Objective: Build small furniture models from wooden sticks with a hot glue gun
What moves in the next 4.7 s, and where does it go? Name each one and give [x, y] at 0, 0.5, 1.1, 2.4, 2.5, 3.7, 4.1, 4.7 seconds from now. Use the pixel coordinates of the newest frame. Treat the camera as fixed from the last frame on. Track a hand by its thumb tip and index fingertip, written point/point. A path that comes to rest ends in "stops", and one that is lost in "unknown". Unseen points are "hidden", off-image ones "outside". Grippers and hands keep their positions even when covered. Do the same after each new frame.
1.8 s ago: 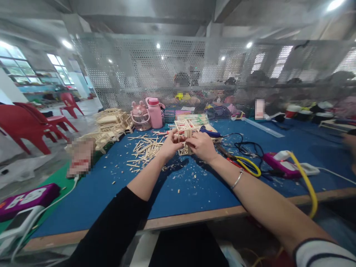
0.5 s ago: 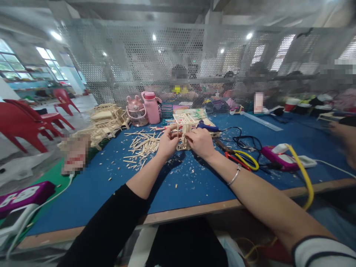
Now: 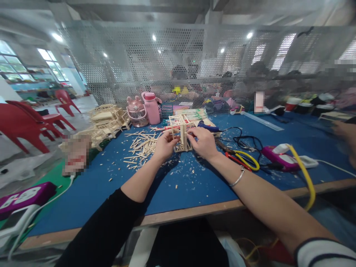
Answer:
short wooden stick: [182, 134] [180, 139] [180, 142] [184, 139] [185, 140] [188, 140] stops
scissors with red and yellow handles: [235, 156] [235, 156] [235, 156] [196, 159] [196, 158] [201, 158] [198, 159] [197, 160]
left hand: [181, 140]/[179, 132] [176, 137]/[176, 134] [185, 142]/[183, 153] [185, 140]/[183, 145] [186, 141]/[184, 145] [188, 142]/[188, 146] [186, 140]/[186, 150] [187, 144]/[189, 149]
right hand: [187, 136]/[186, 135] [185, 142]/[186, 141] [198, 147]/[200, 138] [189, 161]/[185, 152] [189, 162]/[185, 153] [195, 160]/[193, 159] [189, 163]/[187, 153] [190, 164]/[186, 152]

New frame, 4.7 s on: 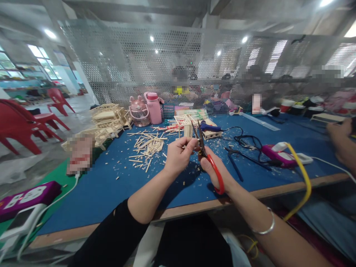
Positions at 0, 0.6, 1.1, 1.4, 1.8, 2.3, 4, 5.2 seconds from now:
short wooden stick: [196, 139] [197, 140] [199, 142] [197, 139] [197, 140] [198, 140] [192, 138] [187, 139]
scissors with red and yellow handles: [206, 156] [207, 158] [208, 158] [207, 158] [207, 159] [207, 159] hidden [239, 155]
left hand: [196, 141]/[197, 147] [198, 142]/[199, 147] [199, 143]/[200, 149] [196, 140]/[194, 151] [197, 141]/[196, 152] [198, 141]/[197, 151] [194, 138]/[193, 147] [183, 139]/[184, 141]
right hand: [200, 160]/[194, 149] [203, 162]/[194, 149] [205, 161]/[197, 160] [202, 164]/[195, 152] [201, 166]/[194, 150] [204, 170]/[195, 151] unknown

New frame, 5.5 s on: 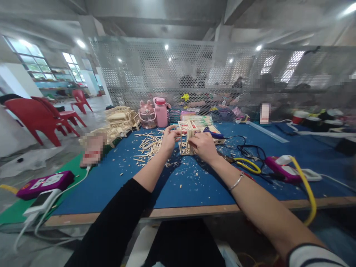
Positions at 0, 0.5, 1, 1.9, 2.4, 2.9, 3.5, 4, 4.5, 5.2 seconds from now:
blue hot glue gun: [212, 134] [212, 134] [212, 134] [212, 134] [212, 134] [212, 134] [212, 134] [212, 134] [209, 134] [224, 117]
left hand: [177, 137]/[175, 128] [189, 144]/[184, 132] [189, 142]/[184, 132] [186, 142]/[184, 131] [188, 139]/[184, 131] [184, 136]/[182, 130] [189, 140]/[191, 141] [170, 133]/[171, 136] [182, 153]/[182, 148] [187, 153]/[186, 151]
right hand: [189, 142]/[189, 143] [189, 143]/[190, 143] [195, 143]/[192, 139] [190, 143]/[190, 142] [195, 141]/[192, 137] [193, 139]/[192, 139] [190, 145]/[187, 143] [205, 134]/[205, 129] [214, 135]/[215, 131] [220, 122]/[222, 123]

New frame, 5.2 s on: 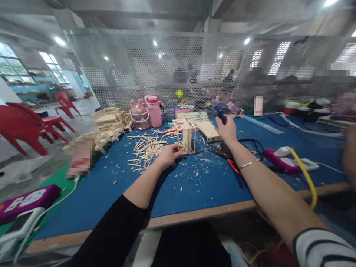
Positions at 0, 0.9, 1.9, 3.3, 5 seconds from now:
blue hot glue gun: [221, 112] [207, 145] [209, 143] [205, 151] [218, 126]
left hand: [185, 153]/[184, 151] [185, 152]/[181, 155] [184, 152]/[181, 155] [185, 152]/[181, 156] [162, 131]/[169, 136]
right hand: [217, 118]/[218, 118] [209, 154]/[208, 145] [210, 152]/[209, 141] [208, 157]/[204, 146] [218, 131]/[220, 121]

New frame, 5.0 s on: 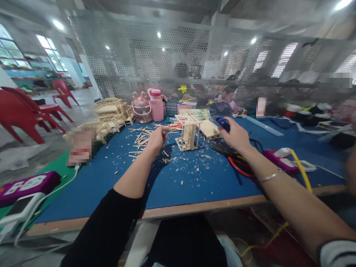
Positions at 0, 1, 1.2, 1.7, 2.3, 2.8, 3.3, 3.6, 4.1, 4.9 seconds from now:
short wooden stick: hidden [193, 141] [194, 135] [188, 136] [189, 136] [190, 135] hidden hidden hidden hidden
right hand: [221, 128]/[224, 119] [195, 142]/[194, 143] [197, 135]/[195, 136] [193, 136]/[191, 136] [192, 137]/[191, 136] [193, 137]/[190, 135] [201, 133]/[201, 131] [199, 134]/[195, 132] [196, 134]/[195, 134] [194, 134]/[197, 136]

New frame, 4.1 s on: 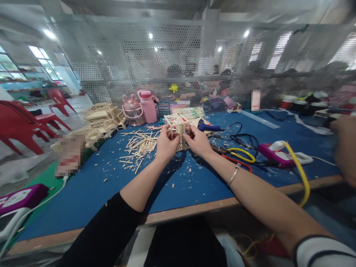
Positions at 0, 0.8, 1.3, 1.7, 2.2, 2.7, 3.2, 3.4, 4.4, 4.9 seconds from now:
left hand: [180, 137]/[174, 125] [180, 138]/[175, 125] [176, 141]/[174, 127] [181, 138]/[174, 127] [173, 140]/[168, 126] [181, 137]/[173, 126] stops
right hand: [185, 134]/[185, 134] [184, 135]/[187, 136] [186, 135]/[186, 135] [185, 136]/[182, 134] [182, 138]/[181, 138] [182, 137]/[182, 137] [183, 137]/[181, 136] [188, 136]/[184, 131] [187, 141]/[185, 134] [196, 137]/[190, 138]

